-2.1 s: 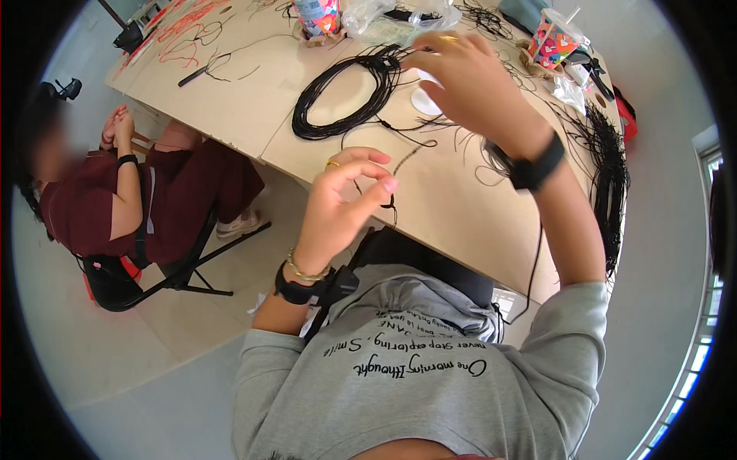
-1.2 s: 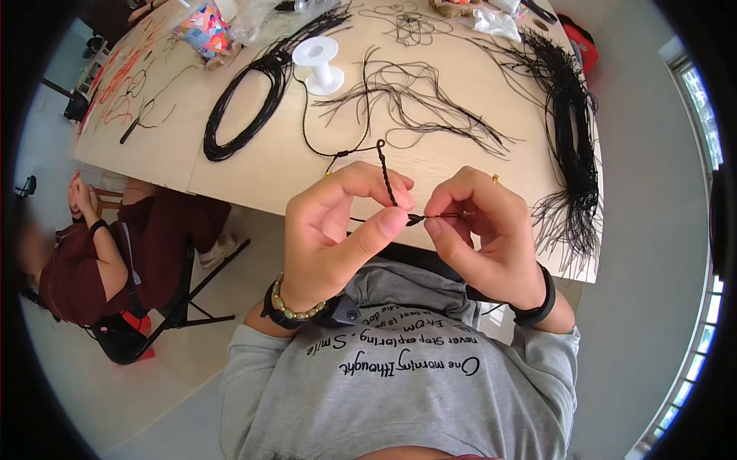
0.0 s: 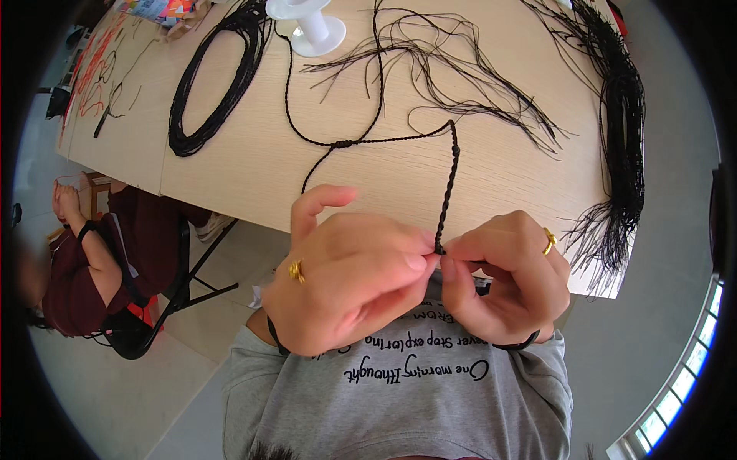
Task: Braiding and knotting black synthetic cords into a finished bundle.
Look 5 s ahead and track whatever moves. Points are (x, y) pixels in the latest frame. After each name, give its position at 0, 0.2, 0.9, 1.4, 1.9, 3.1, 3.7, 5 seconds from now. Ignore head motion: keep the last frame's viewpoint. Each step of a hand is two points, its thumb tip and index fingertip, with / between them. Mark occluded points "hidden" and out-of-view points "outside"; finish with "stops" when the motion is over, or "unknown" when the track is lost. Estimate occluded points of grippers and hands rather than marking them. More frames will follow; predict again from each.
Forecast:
black braided necklace cord: (454, 140) (447, 139) (468, 155) (438, 138) (448, 139) (436, 137) (441, 133) (647, 283)
left hand: (408, 258)/(410, 257) (404, 257)/(412, 253) (422, 271)/(381, 197) (425, 270)/(389, 188) (431, 267)/(399, 178) (420, 251)/(373, 173) (424, 244)/(388, 189) unknown
right hand: (450, 258)/(455, 246) (452, 260)/(454, 247) (443, 255)/(440, 246) (449, 264)/(451, 250) (453, 266)/(457, 258) (437, 255)/(450, 236) (437, 250)/(446, 231) (616, 314)/(627, 312)

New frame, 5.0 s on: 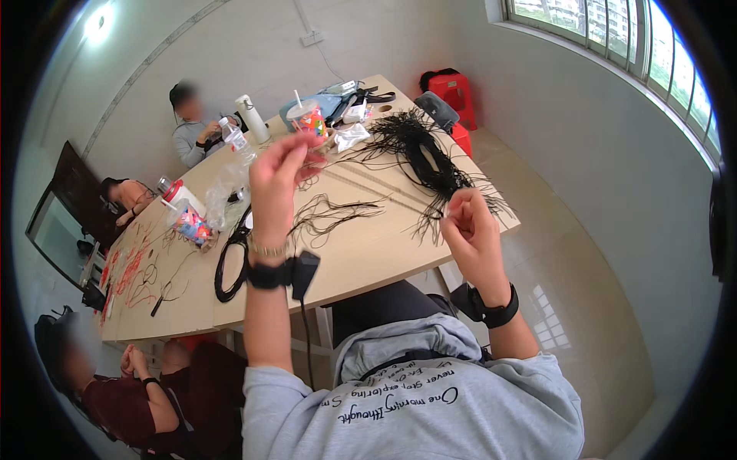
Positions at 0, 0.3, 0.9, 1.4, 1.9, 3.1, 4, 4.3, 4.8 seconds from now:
black braided necklace cord: (386, 193) (395, 140) (436, 144) hidden hidden hidden hidden hidden hidden
left hand: (300, 147)/(311, 135) (362, 119)/(367, 108) (423, 130)/(418, 96) (429, 115)/(416, 84) (395, 354)/(380, 349) (376, 380)/(385, 355) (390, 354)/(389, 353) (400, 355)/(400, 349) (390, 359)/(399, 350)
right hand: (447, 220)/(451, 211) (460, 200)/(448, 186) (453, 191)/(454, 177) (462, 330)/(449, 337) (460, 352)/(449, 347) (447, 339)/(429, 324) (431, 339)/(422, 343) (437, 342)/(432, 341) (423, 346)/(396, 336)

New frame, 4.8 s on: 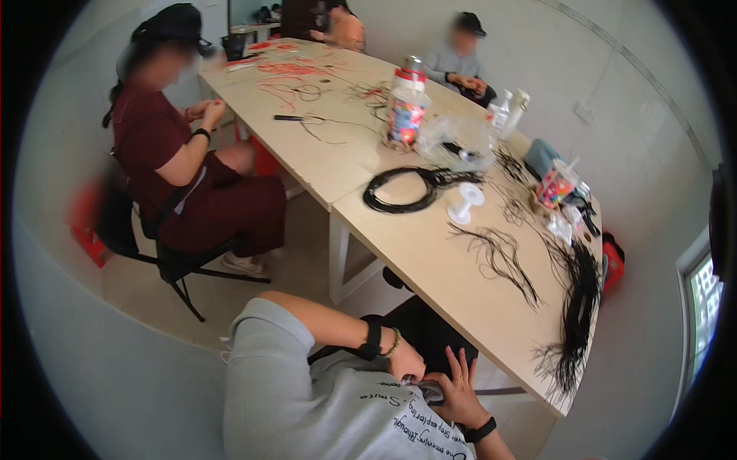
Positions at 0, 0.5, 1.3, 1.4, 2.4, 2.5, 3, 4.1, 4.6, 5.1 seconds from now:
left hand: (394, 382)/(405, 383) (407, 377)/(430, 378) (469, 301)/(473, 288) (467, 302)/(471, 290) (471, 319)/(476, 308) (470, 320)/(475, 308) (472, 323)/(477, 312) (477, 348)/(492, 304) unknown
right hand: (427, 404)/(426, 380) (427, 407)/(437, 374) (452, 423)/(443, 412) (459, 421)/(452, 411) (499, 366)/(502, 360) (499, 363)/(502, 357) (508, 363)/(517, 350) (478, 353)/(486, 346) (481, 360)/(488, 353) (484, 359)/(489, 353)

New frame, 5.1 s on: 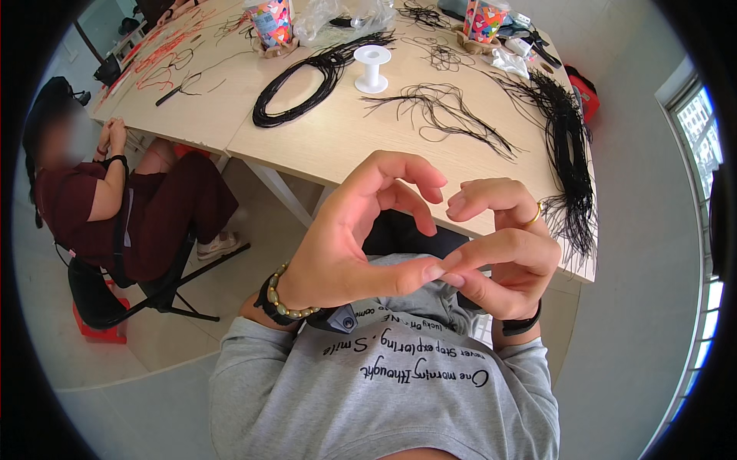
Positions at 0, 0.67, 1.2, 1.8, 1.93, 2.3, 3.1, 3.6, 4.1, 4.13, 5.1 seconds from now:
left hand: (434, 276)/(433, 181) (435, 270)/(435, 194) (427, 261)/(422, 232) (414, 261)/(409, 243) (413, 267)/(408, 251) (418, 266)/(413, 253) (363, 159)/(351, 146) (277, 123)/(279, 111) (274, 124)/(277, 111) (273, 123)/(276, 110) (247, 31)/(245, 29)
right hand: (450, 270)/(451, 264) (445, 274)/(449, 259) (448, 262)/(444, 245) (434, 300)/(430, 267) (434, 303)/(429, 273) (441, 301)/(435, 271) (460, 202)/(451, 169) (517, 134)/(510, 135) (524, 126)/(516, 141) (524, 127)/(516, 142) (519, 130)/(507, 139)

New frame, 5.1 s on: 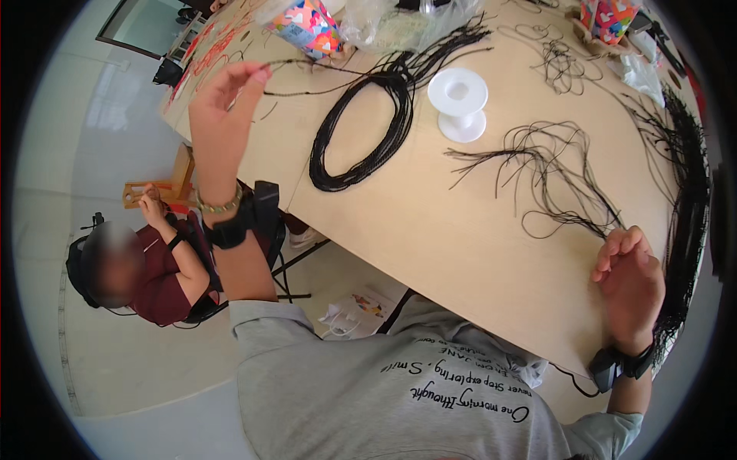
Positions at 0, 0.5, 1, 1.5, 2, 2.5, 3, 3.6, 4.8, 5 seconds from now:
black braided necklace cord: (317, 66) outside outside (498, 100) (545, 193) (524, 158) (533, 144) (502, 199) (555, 185) (553, 184)
white plastic spool: (459, 105) (459, 105) (459, 105) (459, 105) (459, 105) (459, 105) (459, 105) (479, 23) (539, 49) (539, 49)
left hand: (261, 76)/(260, 69) outside outside (573, 180)/(576, 170) (520, 153)/(515, 88) (484, 175)/(483, 160) (471, 76)/(475, 18) (485, 40)/outside (556, 206)/(561, 189) (566, 200)/(571, 186)
right hand: (644, 251)/(627, 250) (639, 250)/(625, 247) (641, 236)/(626, 232) (606, 244)/(602, 183) (579, 204)/(562, 199) (581, 188)/(559, 191) (583, 190)/(555, 194) (537, 295)/(524, 289) (604, 221)/(585, 208) (599, 214)/(592, 197)

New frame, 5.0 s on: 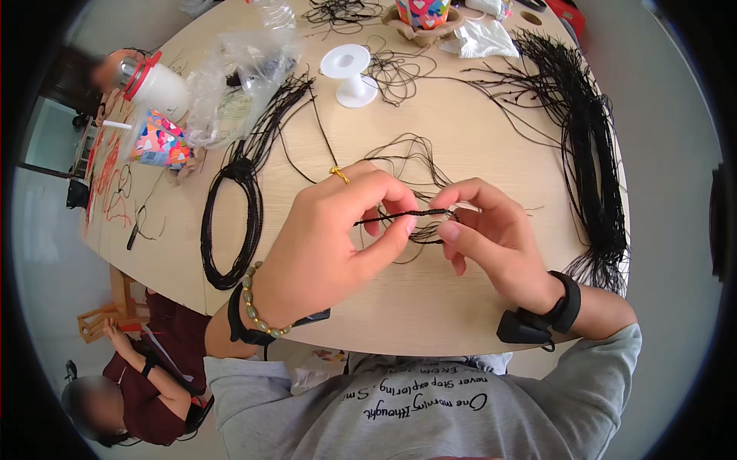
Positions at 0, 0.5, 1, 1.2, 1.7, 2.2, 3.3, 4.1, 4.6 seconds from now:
black braided necklace cord: (386, 216) (374, 228) (374, 241) (376, 238) (376, 241) (376, 242) (378, 241) (382, 248) (384, 244)
left hand: (405, 225)/(404, 210) (393, 226)/(396, 210) (394, 244)/(395, 227) (396, 245)/(396, 228) (397, 247)/(398, 229) (399, 249)/(397, 231) (399, 250)/(397, 234) (401, 255)/(400, 241) (402, 260)/(403, 243)
right hand: (448, 220)/(440, 204) (444, 221)/(436, 224) (446, 235)/(434, 230) (446, 235)/(432, 223) (443, 239)/(433, 230) (439, 240)/(430, 232) (435, 243)/(425, 236) (430, 255)/(422, 244) (448, 255)/(442, 216)

